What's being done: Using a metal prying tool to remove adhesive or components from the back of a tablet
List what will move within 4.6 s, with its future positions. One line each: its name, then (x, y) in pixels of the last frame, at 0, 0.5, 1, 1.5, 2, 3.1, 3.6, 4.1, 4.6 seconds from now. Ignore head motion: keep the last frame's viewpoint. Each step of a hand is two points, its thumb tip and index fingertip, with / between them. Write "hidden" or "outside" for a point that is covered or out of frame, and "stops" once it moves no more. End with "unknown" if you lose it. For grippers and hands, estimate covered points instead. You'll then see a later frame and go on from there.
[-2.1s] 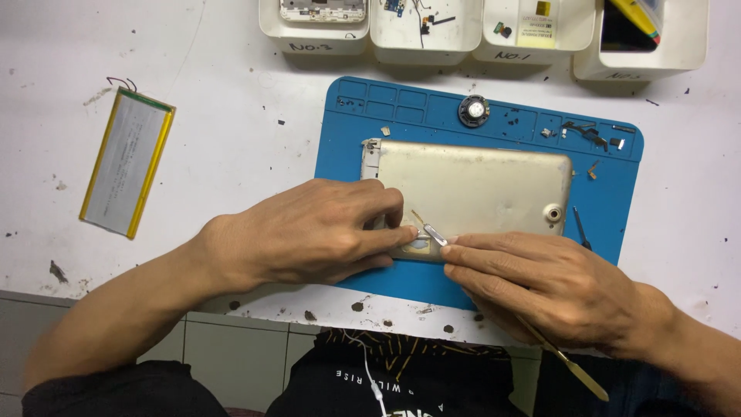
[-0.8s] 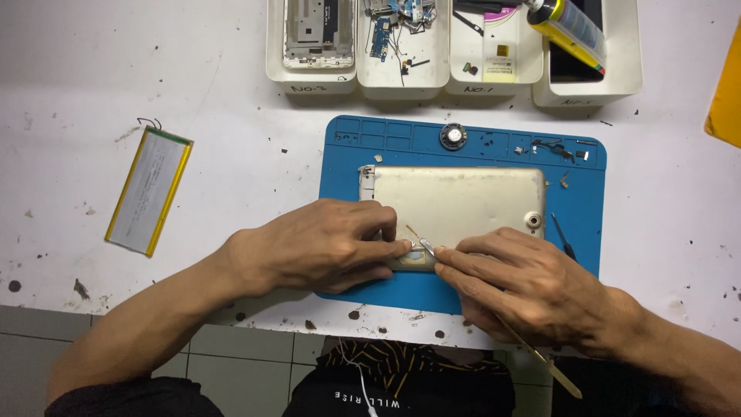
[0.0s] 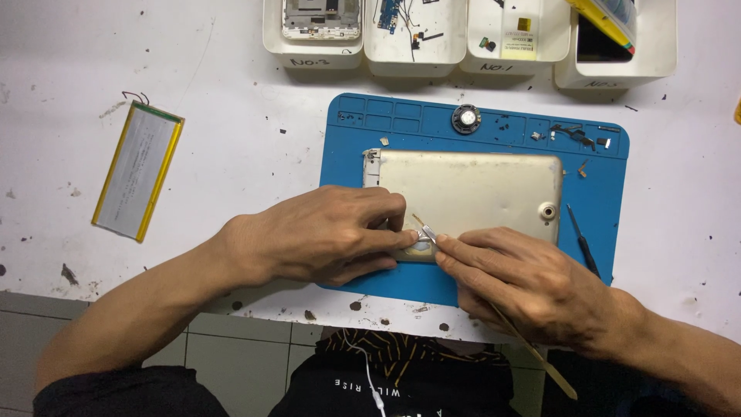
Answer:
gold metal prying tool: (498, 312) (495, 307) (492, 304) (490, 299) (512, 276) (556, 263) (546, 285) (534, 302) (542, 299)
left hand: (393, 262)/(406, 242) (393, 262)/(403, 244) (391, 263)/(403, 244) (391, 261)/(404, 243) (391, 263)/(406, 242) (410, 218)/(361, 212) (407, 258)/(402, 226) (413, 249)/(393, 249) (417, 259)/(426, 235)
right hand: (455, 287)/(441, 257) (451, 286)/(435, 252) (449, 283)/(433, 249) (447, 274)/(431, 246) (464, 250)/(441, 233) (493, 250)/(478, 237) (477, 257)/(468, 252) (467, 270)/(464, 265) (471, 265)/(470, 260)

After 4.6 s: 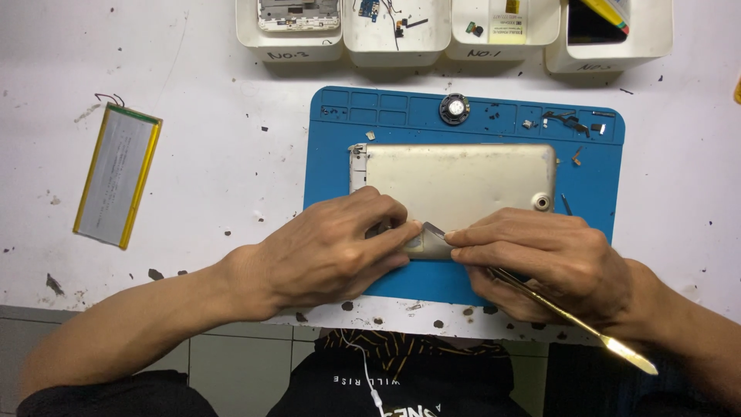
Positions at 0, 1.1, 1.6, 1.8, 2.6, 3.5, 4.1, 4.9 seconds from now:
gold metal prying tool: (535, 295) (516, 313) (506, 306) (504, 303) (495, 294) (612, 284) (521, 250) (539, 235)
left hand: (407, 257)/(415, 232) (405, 261)/(400, 245) (406, 262)/(397, 246) (405, 261)/(400, 245) (405, 262)/(391, 252) (401, 248)/(397, 236) (406, 279)/(404, 234) (405, 279)/(404, 235)
right hand: (462, 262)/(460, 257) (448, 286)/(445, 271) (447, 284)/(437, 264) (449, 282)/(437, 261) (444, 274)/(426, 254) (553, 251)/(534, 285) (503, 264)/(455, 224) (516, 245)/(493, 198)

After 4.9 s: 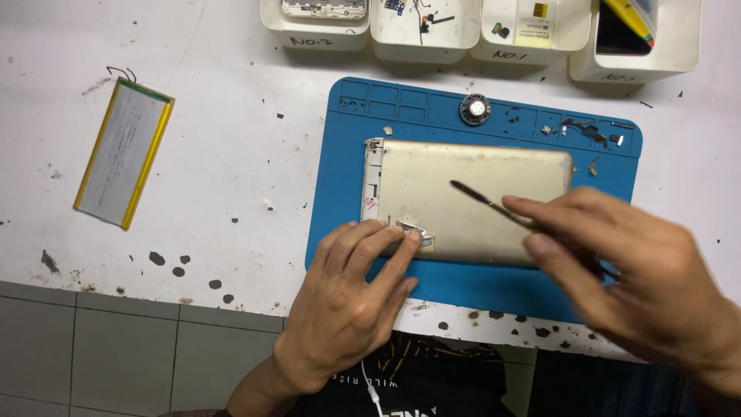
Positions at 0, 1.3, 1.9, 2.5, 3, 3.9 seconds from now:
gold metal prying tool: (556, 242) (513, 305) (497, 295) (522, 311) (504, 306) (561, 264)
right hand: (531, 251)/(511, 202) (504, 309)/(473, 282) (487, 301)/(462, 275) (505, 319)/(482, 295) (488, 309)/(467, 287) (541, 277)/(515, 245)

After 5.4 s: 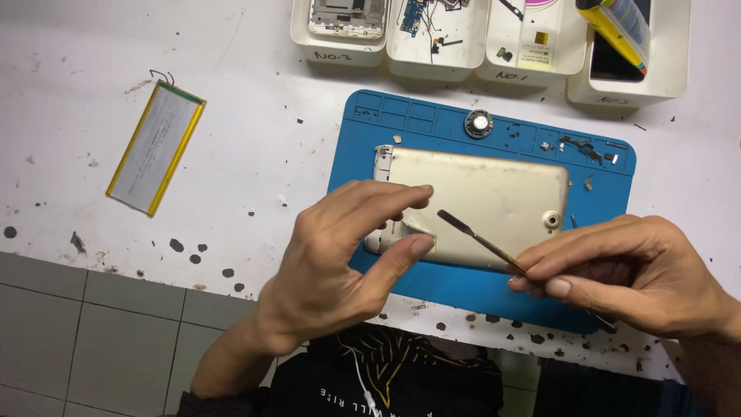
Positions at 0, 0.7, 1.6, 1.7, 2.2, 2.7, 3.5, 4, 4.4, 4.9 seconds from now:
gold metal prying tool: (524, 271) (545, 221) (515, 249) (514, 249) (508, 248) (507, 249) (501, 239) (500, 241) (508, 238) (501, 267)
left hand: (430, 240)/(429, 192) (410, 255)/(419, 215) (401, 247)/(408, 233) (401, 247)/(408, 233) (400, 245)/(406, 231) (400, 246)/(407, 232) (401, 245)/(406, 233) (402, 246)/(407, 233) (401, 259)/(401, 218) (378, 254)/(377, 214)
right hand: (552, 291)/(528, 275) (522, 231)/(489, 204) (490, 254)/(440, 213) (488, 258)/(440, 214) (486, 255)/(435, 213) (489, 258)/(436, 216) (473, 248)/(426, 211) (474, 248)/(425, 213) (471, 255)/(458, 209) (458, 272)/(426, 234)

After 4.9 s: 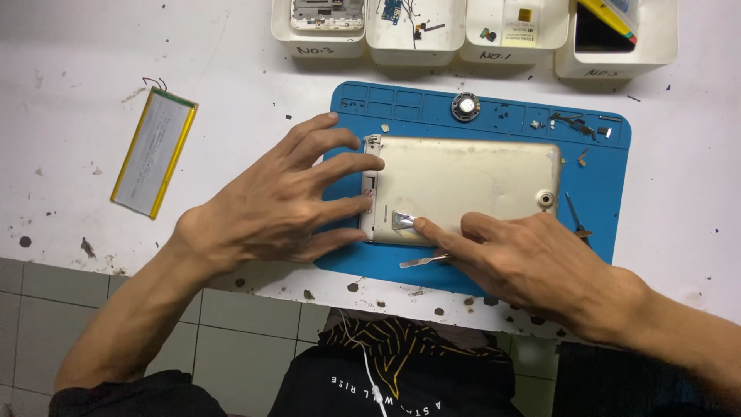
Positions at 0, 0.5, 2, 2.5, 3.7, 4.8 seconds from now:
gold metal prying tool: (496, 248) (495, 249) (510, 231) (505, 243) stops
left hand: (370, 240)/(366, 201) (376, 247)/(404, 192) (389, 239)/(398, 224) stops
right hand: (454, 256)/(419, 219) (453, 255)/(420, 221) (481, 238)/(427, 194) (488, 248)/(430, 200) (494, 251)/(432, 203) (487, 248)/(432, 200)

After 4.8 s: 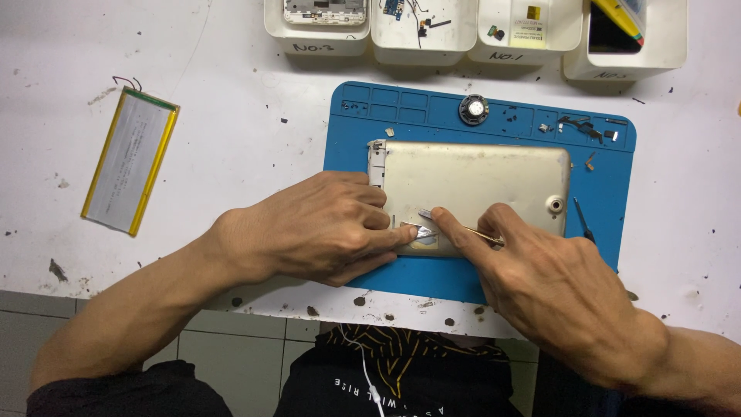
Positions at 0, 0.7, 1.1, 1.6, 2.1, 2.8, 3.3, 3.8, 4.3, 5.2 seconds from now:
right hand: (499, 257)/(441, 209) (499, 254)/(437, 208) (493, 257)/(435, 210) (500, 260)/(441, 211) (497, 258)/(440, 211) (498, 260)/(443, 214) (497, 256)/(438, 209) (494, 250)/(436, 209) (491, 252)/(435, 209) (478, 244)/(428, 204)

